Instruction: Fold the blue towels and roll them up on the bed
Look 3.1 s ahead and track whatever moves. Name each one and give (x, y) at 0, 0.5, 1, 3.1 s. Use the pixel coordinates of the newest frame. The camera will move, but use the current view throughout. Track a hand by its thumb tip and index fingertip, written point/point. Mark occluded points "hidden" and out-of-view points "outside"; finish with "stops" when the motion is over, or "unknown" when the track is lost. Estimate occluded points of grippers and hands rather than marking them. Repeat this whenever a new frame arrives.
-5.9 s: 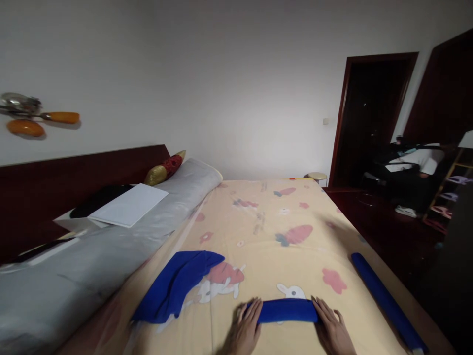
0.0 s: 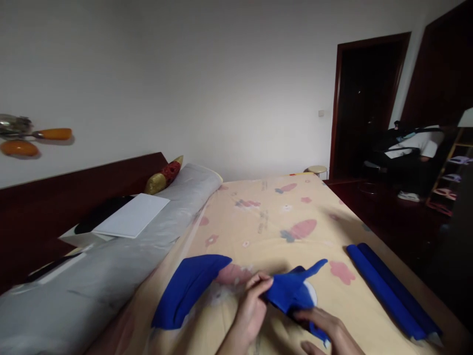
blue towel: (292, 294) (305, 328) (309, 317) (290, 319)
right hand: (302, 352)/(294, 327) (306, 317)/(310, 320) (331, 294)/(335, 306) (373, 271)/(377, 273)

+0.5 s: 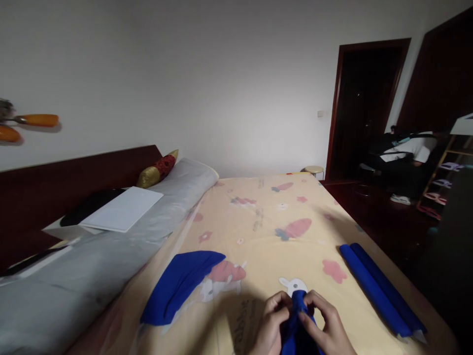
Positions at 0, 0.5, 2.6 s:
blue towel: (297, 325) (301, 315) (282, 316)
left hand: (296, 309)/(290, 312) (275, 287)/(274, 294) (192, 271)/(187, 273)
right hand: (298, 315)/(302, 318) (323, 292)/(327, 304) (365, 271)/(368, 272)

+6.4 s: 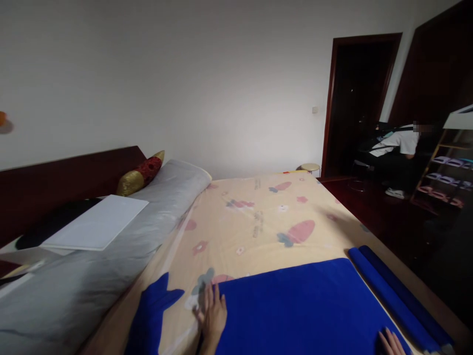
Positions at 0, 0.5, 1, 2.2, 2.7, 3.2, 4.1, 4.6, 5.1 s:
blue towel: (299, 311) (294, 309) (296, 310) (295, 312) (296, 318) (301, 322) (299, 317) (292, 298) (291, 294)
left hand: (220, 297)/(217, 283) (252, 341)/(252, 317) (267, 334)/(266, 313) (280, 337)/(276, 316) unknown

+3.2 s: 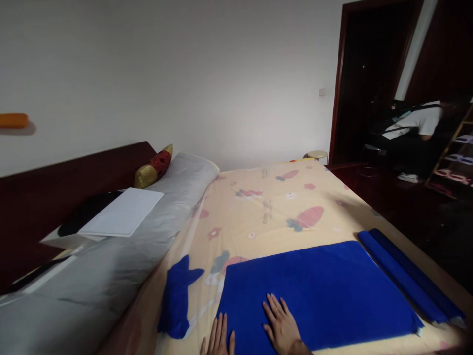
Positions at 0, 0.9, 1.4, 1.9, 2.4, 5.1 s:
blue towel: (310, 296) (309, 291) (302, 275) (301, 272) (307, 273) (303, 270)
left hand: (230, 333)/(225, 315) (254, 312)/(249, 295) (322, 272)/(314, 256) (244, 275)/(239, 263) (244, 275)/(238, 263) (300, 269)/(295, 257)
right hand: (265, 325)/(263, 300) (366, 296)/(367, 277) (364, 294)/(361, 277) (364, 291)/(363, 275) (275, 286)/(270, 269) unknown

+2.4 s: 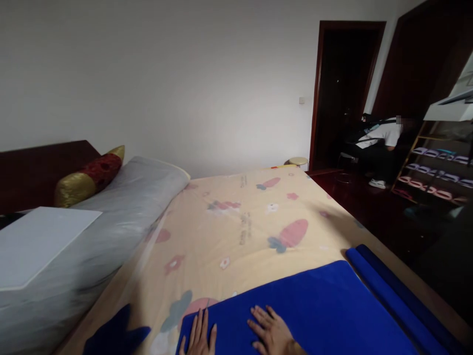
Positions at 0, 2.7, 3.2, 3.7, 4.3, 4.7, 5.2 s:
blue towel: (296, 316) (291, 311) (293, 305) (300, 336) (381, 354) outside outside
left hand: (213, 330)/(206, 311) (287, 311)/(281, 291) (277, 288)/(278, 278) (248, 252)/(251, 256) outside/(328, 308) (296, 343)/(288, 318) unknown

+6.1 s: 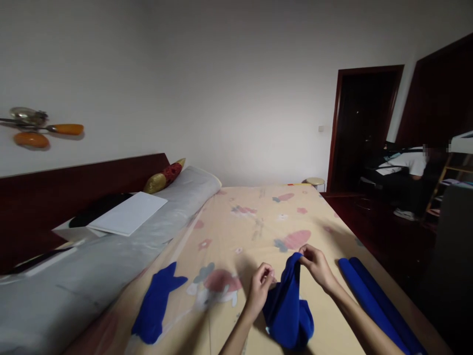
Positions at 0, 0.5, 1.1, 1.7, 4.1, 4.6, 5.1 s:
blue towel: (288, 308) (295, 314) (283, 301) (276, 319) (275, 309) (274, 298) (274, 291)
left hand: (274, 270)/(273, 277) (281, 283)/(280, 283) (243, 272)/(240, 272) (204, 311)/(199, 309) unknown
right hand: (299, 257)/(301, 258) (292, 274)/(293, 271) (338, 279)/(327, 278) (343, 282)/(343, 288) (342, 337)/(337, 314) (290, 314)/(288, 297) (290, 303)/(288, 287)

